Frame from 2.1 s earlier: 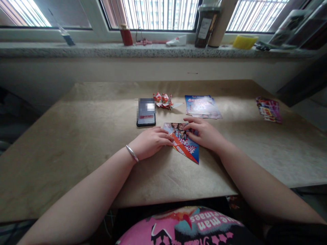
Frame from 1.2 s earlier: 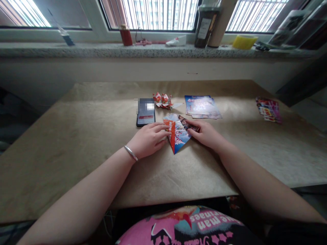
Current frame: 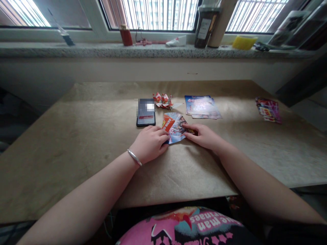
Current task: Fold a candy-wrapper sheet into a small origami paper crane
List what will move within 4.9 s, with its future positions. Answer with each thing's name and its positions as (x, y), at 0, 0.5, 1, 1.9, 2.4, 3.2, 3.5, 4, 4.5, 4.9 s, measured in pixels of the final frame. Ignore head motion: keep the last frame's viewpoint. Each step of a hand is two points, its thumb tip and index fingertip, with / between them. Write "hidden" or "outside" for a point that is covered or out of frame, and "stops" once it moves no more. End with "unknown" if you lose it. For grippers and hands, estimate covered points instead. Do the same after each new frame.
colorful printed origami paper: (175, 129) (176, 128) (178, 128) (184, 129) (184, 129) (183, 129) (183, 129) (183, 130) (182, 126) (182, 127)
left hand: (168, 144)/(170, 140) (165, 141)/(166, 141) (165, 142)/(169, 141) (167, 147)/(176, 136) (166, 144)/(176, 139) (166, 144)/(175, 139) (166, 145)/(175, 140) (168, 145)/(175, 141) (167, 147)/(176, 142) (168, 145)/(174, 144)
right hand: (185, 135)/(180, 127) (185, 140)/(181, 136) (187, 139)/(187, 142) (190, 131)/(192, 132) (189, 130)/(192, 130) (189, 128)/(189, 125) (190, 130)/(189, 130) (189, 128)/(188, 126) (178, 137)/(178, 136) (178, 136)/(180, 135)

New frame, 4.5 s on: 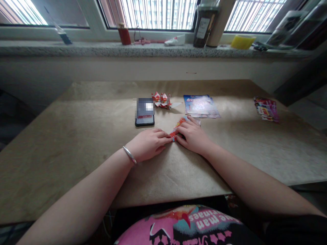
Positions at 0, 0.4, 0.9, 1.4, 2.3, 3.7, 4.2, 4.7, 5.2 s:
left hand: (165, 146)/(174, 141) (166, 144)/(172, 143) (166, 143)/(169, 143) (164, 144)/(168, 144) (164, 144)/(168, 144) (164, 145)/(170, 143) (166, 144)/(168, 143) (163, 144)/(166, 144) (161, 144)/(165, 146)

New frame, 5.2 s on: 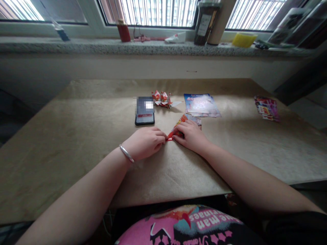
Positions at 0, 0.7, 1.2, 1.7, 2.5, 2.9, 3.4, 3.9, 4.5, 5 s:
colorful printed origami paper: (181, 122) (181, 120) (181, 121) (179, 124) (179, 126) (177, 124) (178, 125) (178, 125) (175, 125) (175, 125)
left hand: (162, 143)/(165, 145) (164, 144)/(168, 143) (164, 143)/(167, 143) (163, 143)/(168, 143) (160, 142)/(164, 145) (164, 142)/(167, 141) (163, 143)/(167, 142) (165, 143)/(171, 140) (160, 140)/(163, 138) (166, 143)/(173, 139)
right hand: (173, 137)/(175, 135) (174, 138)/(170, 141) (174, 140)/(172, 141) (177, 138)/(177, 141) (182, 137)/(180, 140) (175, 139)/(172, 140) (179, 137)/(177, 140) (184, 136)/(182, 139) (179, 137)/(177, 139) (181, 136)/(180, 139)

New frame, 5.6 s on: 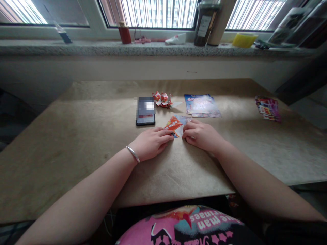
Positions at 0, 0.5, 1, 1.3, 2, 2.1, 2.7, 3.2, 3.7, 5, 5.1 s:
colorful printed origami paper: (177, 127) (178, 126) (178, 126) (179, 126) (180, 127) (180, 127) (175, 125) (173, 132) (173, 132) (178, 135) (178, 135)
left hand: (167, 144)/(174, 139) (166, 144)/(174, 139) (165, 143)/(174, 139) (165, 144)/(174, 139) (165, 143)/(174, 140) (165, 143)/(175, 140) (170, 146)/(178, 140) (167, 149)/(172, 133) (167, 151)/(172, 133) (172, 146)/(174, 135) (171, 144)/(174, 136)
right hand: (186, 136)/(184, 139) (189, 136)/(186, 138) (192, 135)/(189, 138) (194, 135)/(191, 138) (198, 135)/(195, 138) (199, 135)/(196, 138) (181, 133)/(180, 126) (181, 133)/(179, 125) (179, 134)/(177, 125) (188, 134)/(190, 134) (188, 137)/(187, 133)

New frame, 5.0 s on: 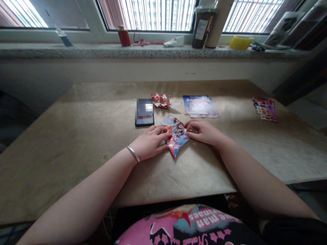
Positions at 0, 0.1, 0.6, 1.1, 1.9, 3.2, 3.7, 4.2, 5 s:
left hand: (170, 147)/(173, 136) (169, 145)/(172, 136) (168, 140)/(167, 139) (167, 142)/(169, 129) (159, 136)/(163, 137) (169, 145)/(178, 142) (171, 151)/(179, 143) (172, 149)/(178, 142) (173, 150)/(178, 140)
right hand: (186, 134)/(188, 135) (186, 137)/(184, 133) (185, 140)/(179, 131) (184, 140)/(176, 135) (184, 137)/(178, 128) (187, 134)/(184, 133) stops

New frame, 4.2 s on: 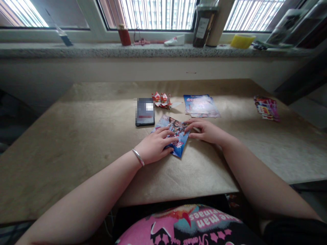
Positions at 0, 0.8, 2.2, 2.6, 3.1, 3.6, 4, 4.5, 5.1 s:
colorful printed origami paper: (176, 135) (175, 133) (176, 131) (175, 132) (176, 130) stops
left hand: (173, 148)/(179, 141) (174, 149)/(179, 139) (176, 147)/(177, 133) (174, 149)/(177, 134) (178, 151)/(178, 135) (176, 153)/(180, 136) (177, 151)/(182, 139) (178, 151)/(181, 139) (177, 151)/(177, 134)
right hand: (188, 135)/(185, 133) (183, 132)/(184, 133) (185, 123)/(184, 125) (187, 125)/(182, 124) (186, 124)/(188, 117) (187, 125)/(189, 122) (187, 126)/(188, 126) (184, 128)/(186, 118) (185, 131)/(184, 130)

